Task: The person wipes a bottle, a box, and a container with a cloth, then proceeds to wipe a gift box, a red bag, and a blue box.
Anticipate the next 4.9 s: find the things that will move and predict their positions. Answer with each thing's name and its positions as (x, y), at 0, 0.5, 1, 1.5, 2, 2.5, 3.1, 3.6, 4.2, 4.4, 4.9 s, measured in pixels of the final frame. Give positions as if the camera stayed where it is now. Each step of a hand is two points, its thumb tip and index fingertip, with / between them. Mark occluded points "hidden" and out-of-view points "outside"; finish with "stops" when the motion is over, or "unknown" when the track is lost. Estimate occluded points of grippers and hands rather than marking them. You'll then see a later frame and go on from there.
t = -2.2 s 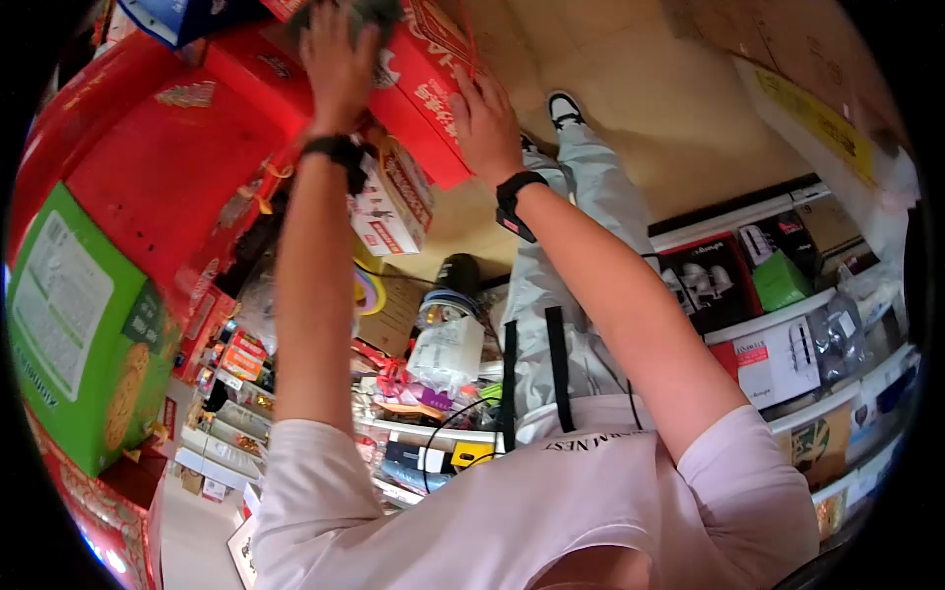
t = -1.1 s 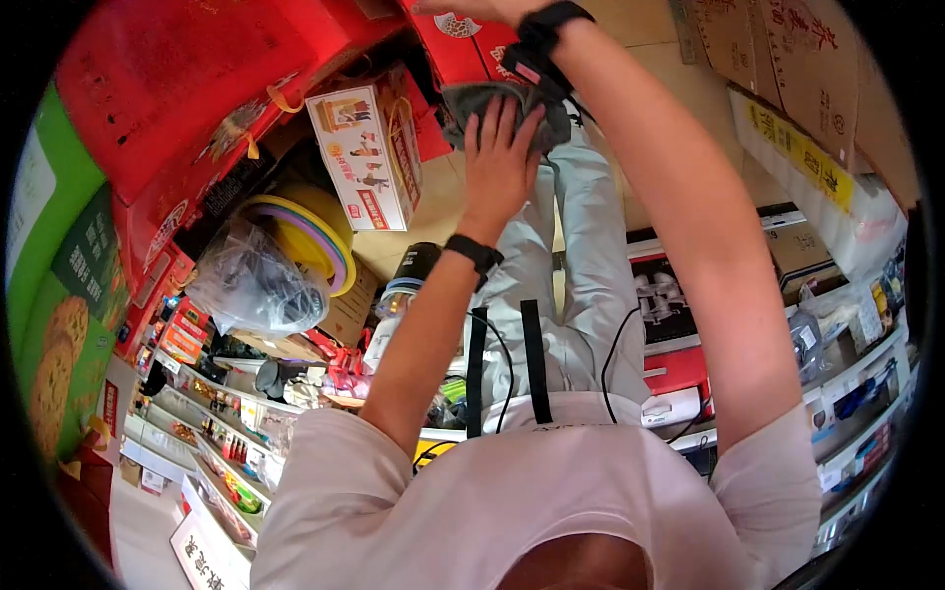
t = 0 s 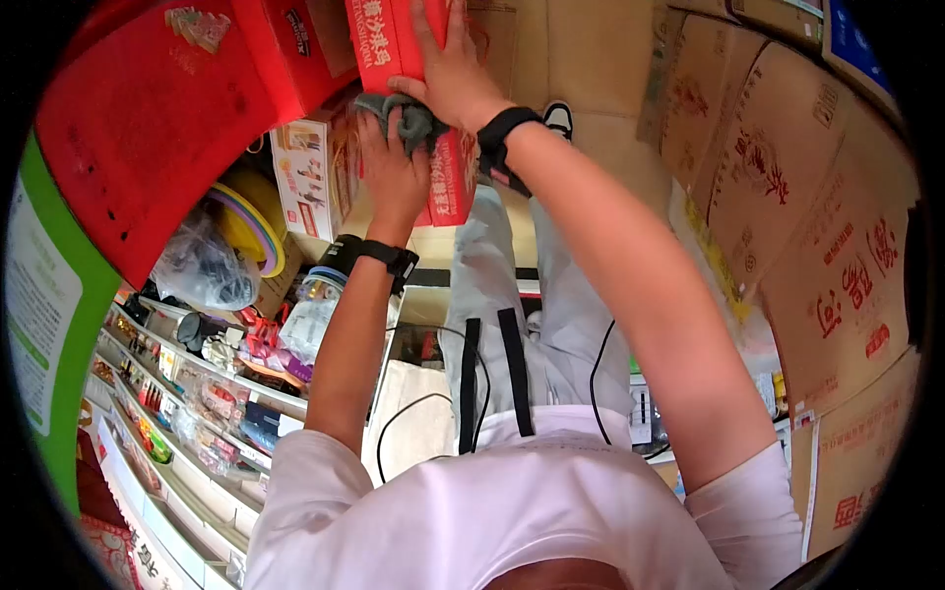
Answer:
dark grey-green cloth: (399, 118) (402, 107) outside (463, 157) (407, 178) (423, 118) (388, 133) (387, 88) (421, 111) (423, 112) (459, 82)
red Shaqima snack box: (406, 59) (409, 44) (438, 95) (410, 78) (419, 109) (452, 95) (424, 104) (416, 117) (458, 97) (468, 92) (485, 65)
left hand: (417, 138)/(389, 102) (449, 136)/(446, 91) (457, 49)/(478, 9) (470, 208)/(485, 172) (412, 212)/(380, 169) (454, 146)/(415, 94) (380, 140)/(409, 130) (376, 82)/(398, 74) (424, 123)/(411, 95) (441, 131)/(416, 94) (484, 112)/(460, 63)
right hand: (394, 71)/outside (421, 46)/outside (478, 137)/(480, 130) (537, 77)/(529, 74) (406, 10)/outside (457, 4)/outside (390, 16)/outside (388, 14)/outside (471, 6)/outside (476, 27)/outside (524, 37)/outside

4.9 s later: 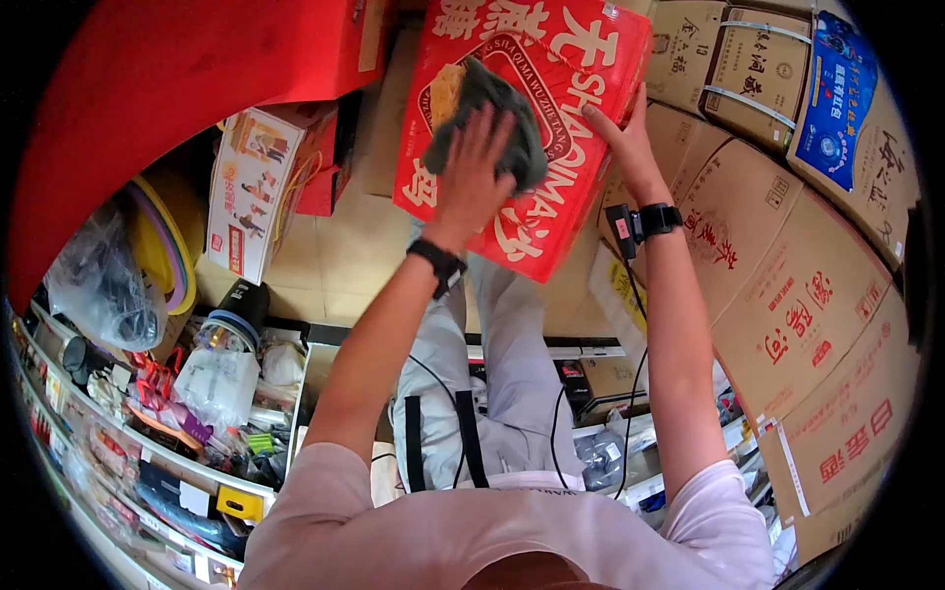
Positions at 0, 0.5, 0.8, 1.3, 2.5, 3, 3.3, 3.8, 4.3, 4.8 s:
dark grey-green cloth: (490, 127) (546, 35) (560, 45) (431, 134) (465, 166) (398, 181) (508, 185) (391, 169) (433, 186) (578, 111)
red Shaqima snack box: (517, 118) (526, 126) (529, 128) (527, 129) (518, 148) (511, 148) (506, 121) (494, 144) (442, 109) (477, 84)
left hand: (503, 166)/(502, 108) (561, 56)/(569, 9) (571, 73)/(587, 22) (454, 138)/(426, 100) (492, 189)/(474, 137) (418, 189)/(400, 158) (531, 238)/(528, 175) (391, 172)/(393, 158) (446, 219)/(433, 160) (556, 91)/(568, 47)
right hand: (588, 104)/(639, 79) (589, 109)/(640, 81) (595, 110)/(641, 85) (588, 109)/(633, 91) (566, 107)/(632, 82) (554, 102)/(627, 85) (560, 100)/(632, 89) (511, 91)/(607, 67) (499, 132)/(532, 90) (553, 132)/(565, 108)

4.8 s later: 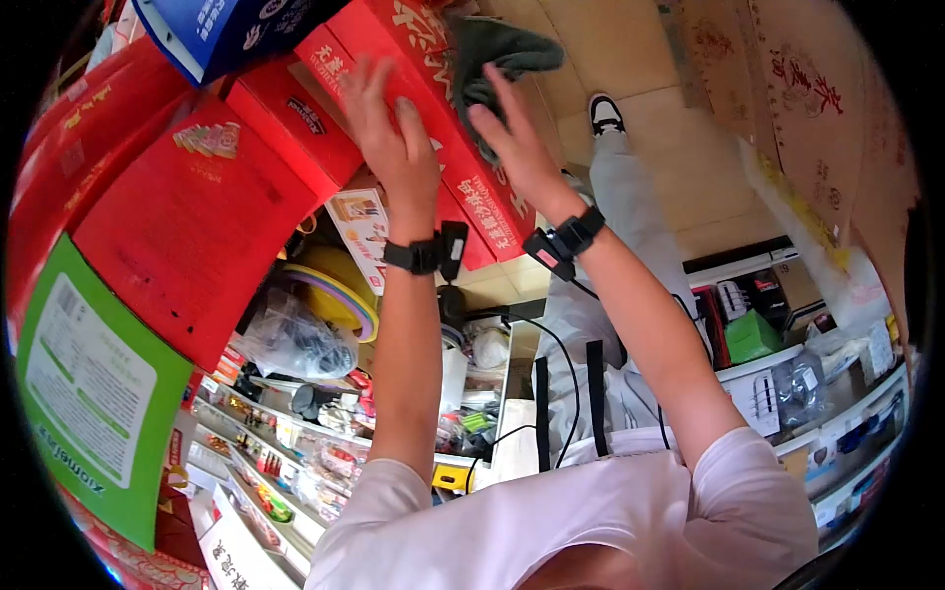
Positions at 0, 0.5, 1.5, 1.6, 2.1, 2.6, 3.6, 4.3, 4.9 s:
dark grey-green cloth: (495, 62) (396, 7) (426, 9) (415, 5) (469, 57) (446, 28) (425, 50) (515, 128) (517, 120)
red Shaqima snack box: (421, 103) (396, 103) (417, 105) (416, 107) (418, 106) (420, 105) hidden hidden (439, 123)
left hand: (420, 94)/(399, 53) (403, 63)/(358, 35) (402, 69)/(344, 47) (405, 68)/(344, 47) unknown
right hand: (472, 107)/(493, 63) (388, 14)/outside (429, 25)/(427, 10) (422, 12)/outside (471, 69)/(465, 67) (448, 66)/(442, 46) (445, 98)/(433, 73) (518, 143)/(513, 145) (511, 159)/(513, 139)

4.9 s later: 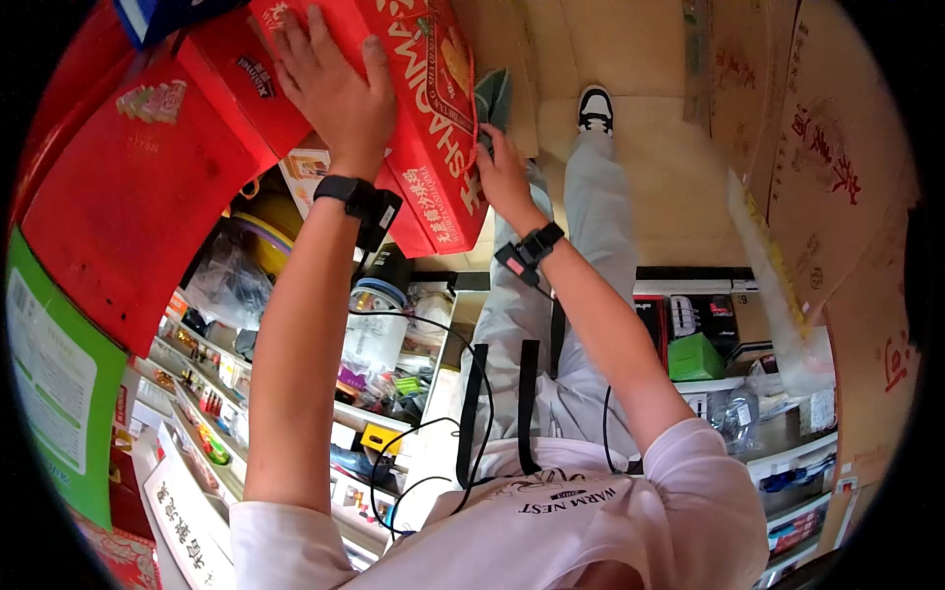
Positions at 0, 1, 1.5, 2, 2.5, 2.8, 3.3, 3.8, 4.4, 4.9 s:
dark grey-green cloth: (492, 103) (385, 478) (206, 493) (135, 544) (139, 530) (156, 525) (194, 513) (202, 545) (367, 477) (435, 370)
red Shaqima snack box: (402, 96) (328, 206) stops
red gift bag with gold dragon: hidden hidden hidden hidden hidden (162, 579) hidden hidden outside (416, 348)
left hand: (386, 34)/(320, 1) (390, 525)/(338, 438) (209, 495)/(190, 480) (141, 548)/(126, 541) (134, 536)/(118, 529) (135, 522)/(127, 530) (172, 504)/(156, 500) (139, 542)/(119, 529) (317, 502)/(325, 445) (420, 358)/(442, 297)
right hand: (476, 145)/(483, 123) (399, 490)/(356, 438) outside/(166, 582) unknown

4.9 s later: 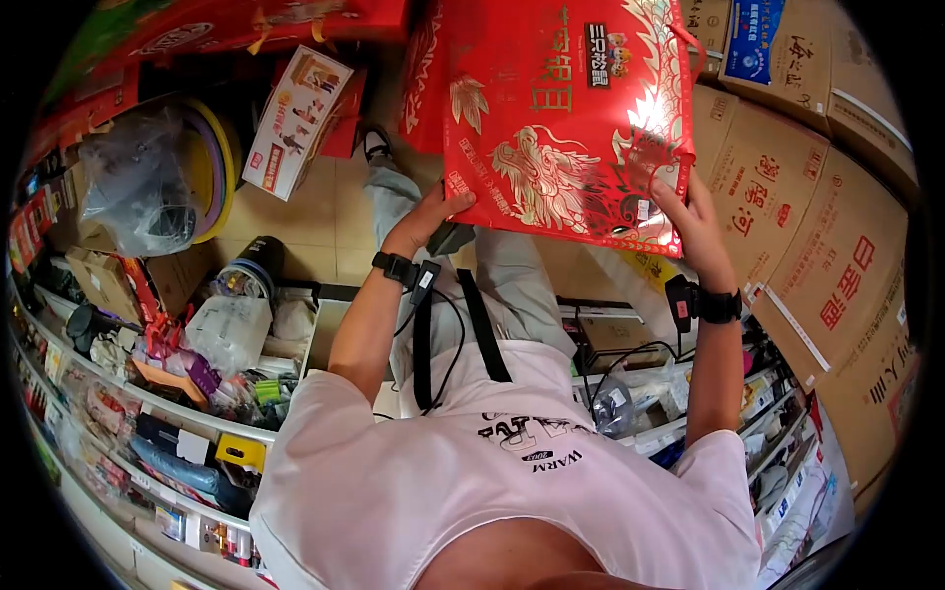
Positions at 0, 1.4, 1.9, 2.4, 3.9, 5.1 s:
dark grey-green cloth: (450, 236) (455, 184) (590, 22) hidden (579, 95) (408, 191)
red gift bag with gold dragon: (569, 118) (532, 88) (533, 97) (483, 143) (540, 138) (537, 130)
left hand: (474, 194)/(472, 172) (479, 176)/(468, 135) (587, 79)/outside outside (554, 108)/(579, 83) (407, 178)/(394, 137)
right hand: (654, 181)/(648, 151) (563, 176)/(593, 124) (574, 144)/(564, 113) (528, 144)/(558, 91) (586, 119)/(570, 53) (559, 53)/(563, 12)

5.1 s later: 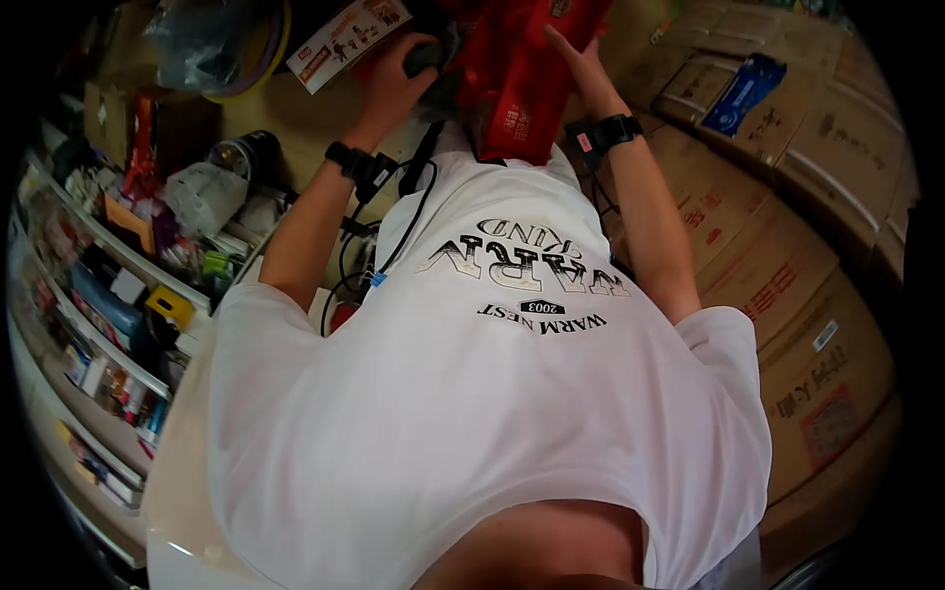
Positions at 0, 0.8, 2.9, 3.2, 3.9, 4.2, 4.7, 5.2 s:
dark grey-green cloth: (433, 74) (473, 115) hidden hidden (503, 110) (632, 280) (719, 308) (671, 142)
red gift bag with gold dragon: (524, 74) (559, 45) hidden hidden hidden hidden hidden hidden
left hand: (436, 65)/(439, 41) (510, 67)/(498, 67) unknown
right hand: (551, 29)/(571, 16) (561, 86)/(576, 108) unknown

